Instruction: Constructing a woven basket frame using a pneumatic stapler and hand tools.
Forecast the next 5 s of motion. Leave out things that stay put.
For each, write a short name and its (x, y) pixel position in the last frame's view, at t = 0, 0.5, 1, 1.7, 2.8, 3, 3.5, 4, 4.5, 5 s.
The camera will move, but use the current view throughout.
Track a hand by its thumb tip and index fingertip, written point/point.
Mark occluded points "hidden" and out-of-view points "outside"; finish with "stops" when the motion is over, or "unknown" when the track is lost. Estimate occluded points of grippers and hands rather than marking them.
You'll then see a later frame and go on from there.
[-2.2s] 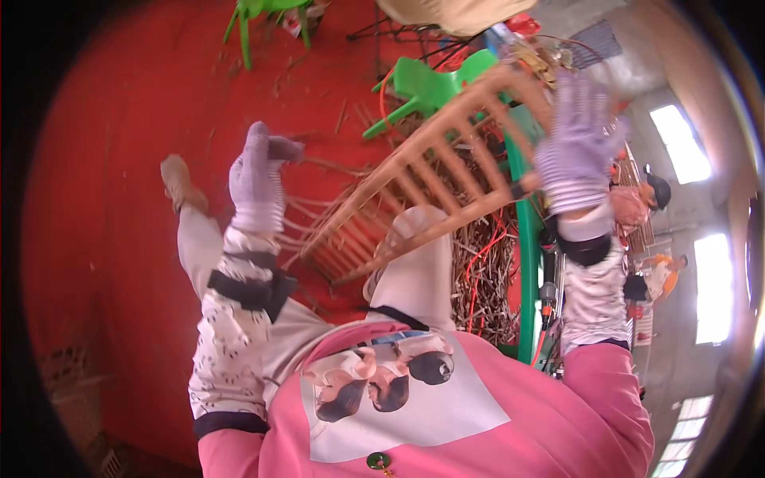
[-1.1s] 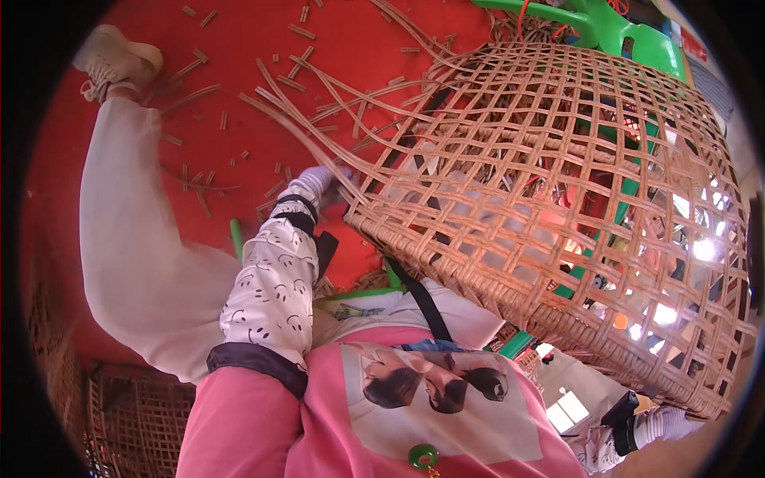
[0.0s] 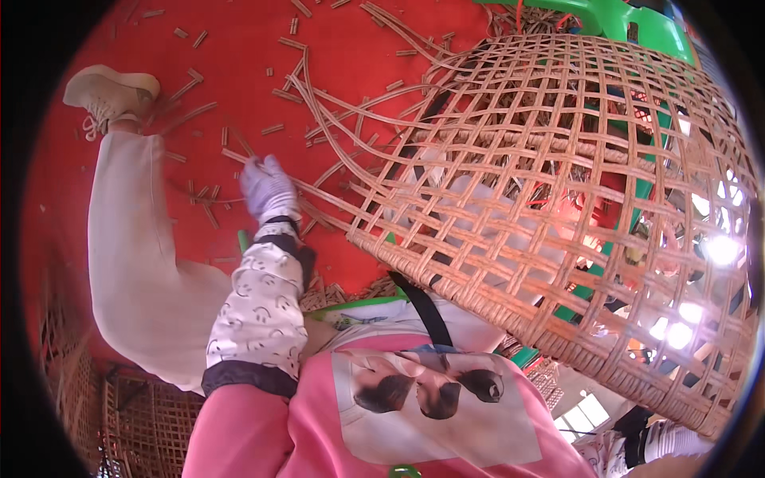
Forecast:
woven wicker basket frame: (562, 209) (568, 209) (575, 209) (643, 231) (554, 211) (561, 210) (560, 219) (580, 238) (717, 347) (653, 435)
left hand: (273, 160)/(252, 163) (298, 168)/(302, 181) (344, 179)/(345, 167) (343, 155)/(369, 151) (316, 169)/(308, 174) (356, 149)/(348, 157) (385, 161)/(361, 176) (372, 144)/(361, 148) (336, 91)/(332, 86) (729, 361)/(699, 305)

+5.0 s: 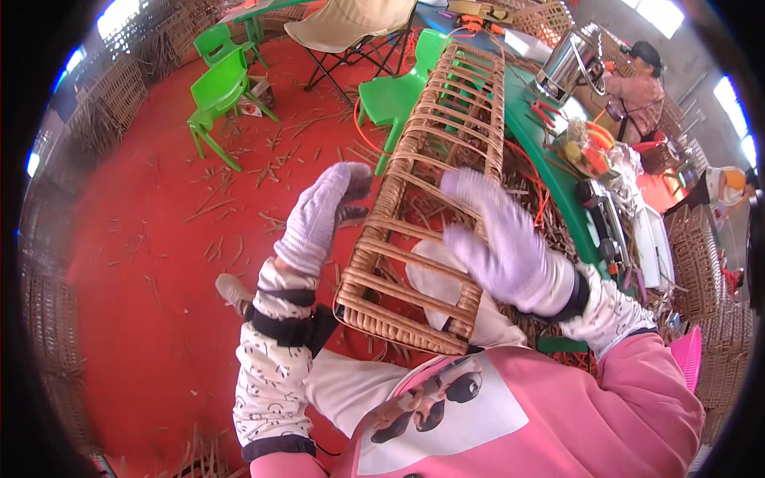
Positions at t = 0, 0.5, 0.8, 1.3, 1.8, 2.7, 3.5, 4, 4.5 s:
woven wicker basket frame: (430, 191) (486, 252) (481, 239) (471, 216) (459, 190) (459, 172) (434, 151) (376, 169) (316, 164)
left hand: (340, 168)/(367, 173) (440, 189)/(443, 197) (419, 204)/(422, 203) (416, 252)/(409, 217) (430, 188)/(430, 166) (430, 140)/(424, 123) (371, 306)/(365, 259) (275, 388)/(264, 352) (225, 396)/(204, 370)
right hand: (454, 241)/(449, 199) (477, 219)/(472, 198) (510, 204)/(508, 188) (502, 185)/(515, 161) (501, 194)/(505, 173) (499, 195)/(498, 178) (412, 166)/(398, 150) (435, 95)/(444, 86) (387, 47)/(395, 46)

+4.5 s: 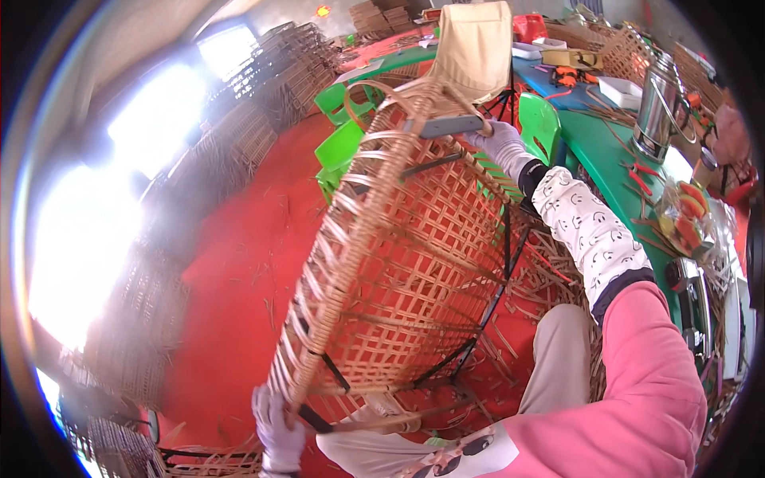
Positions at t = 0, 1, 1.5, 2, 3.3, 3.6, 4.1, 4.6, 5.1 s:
woven wicker basket frame: (394, 257) (401, 363) (375, 381) (401, 376) (392, 372) (369, 382) (372, 380) (389, 376) (393, 374)
left hand: (288, 415)/(277, 392) (284, 395)/(298, 394) (285, 423)/(306, 422) (282, 433)/(285, 421) (289, 429)/(310, 421) (285, 436)/(313, 430) (289, 433)/(316, 426) (273, 432)/(281, 425) (276, 431)/(287, 428)
right hand: (461, 135)/(472, 131) (473, 336)/(468, 321) (529, 381)/(542, 373) (548, 414)/(555, 415) (540, 335)/(528, 328) (539, 339)/(531, 332) (546, 335)/(538, 329) (597, 339)/(596, 334) (518, 340)/(527, 323)

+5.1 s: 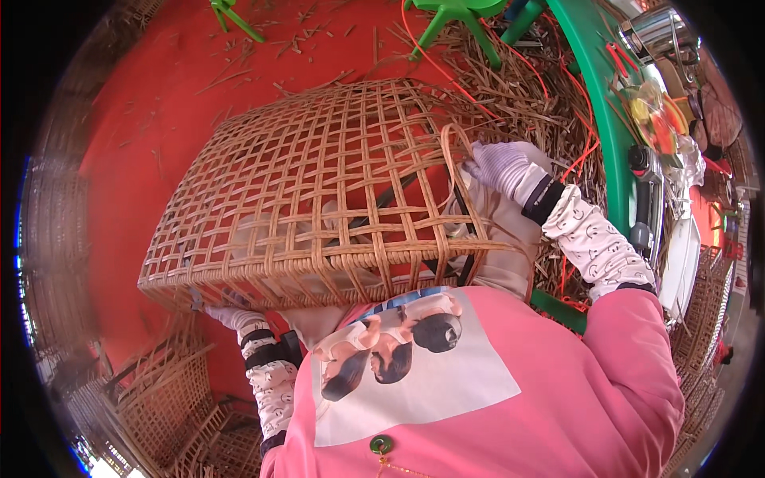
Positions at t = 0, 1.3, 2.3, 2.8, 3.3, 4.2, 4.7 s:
woven wicker basket frame: (317, 197) (321, 198) (325, 191) (321, 190) (324, 187) (157, 230) (147, 143)
left hand: (199, 303)/(211, 292) (207, 301)/(213, 289) (205, 307)/(212, 293) (206, 308)/(213, 295) (207, 303)/(221, 288) (165, 306)/(155, 289) (241, 130)/(198, 132)
right hand: (466, 165)/(476, 149) (459, 156)/(457, 142) (461, 156)/(474, 167) (469, 160)/(471, 156) (482, 172)/(462, 187) (138, 58)/(127, 50) (138, 122)/(158, 70)

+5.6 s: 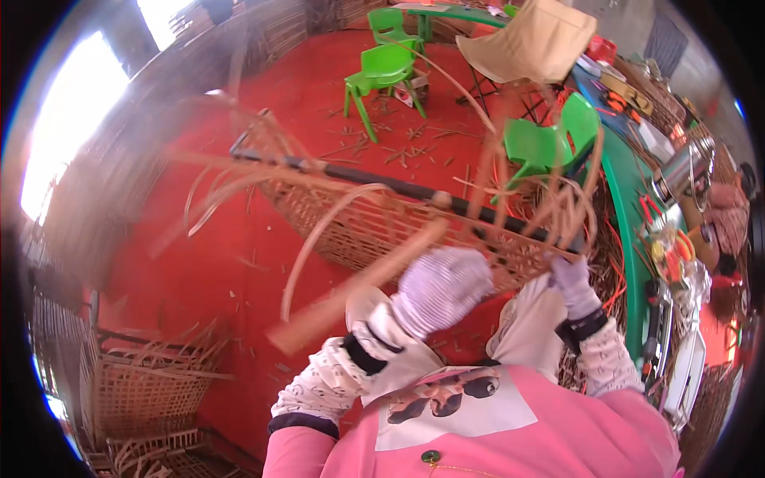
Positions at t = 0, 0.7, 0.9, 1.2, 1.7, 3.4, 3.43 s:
woven wicker basket frame: (394, 227) (435, 243) (449, 249) (426, 275) (480, 289) (478, 301) (474, 300)
left hand: (481, 283)/(480, 273) (553, 298)/(564, 288) (570, 290)/(582, 280) (552, 284)/(543, 271) (468, 268)/(463, 247) (582, 316)/(551, 302) (580, 315)/(549, 302)
right hand: (544, 253)/(547, 246) (537, 259)/(534, 251) (547, 271)/(545, 263) (536, 281)/(537, 275) (543, 292)/(548, 273) (589, 210)/(580, 214) (581, 212)/(572, 213)

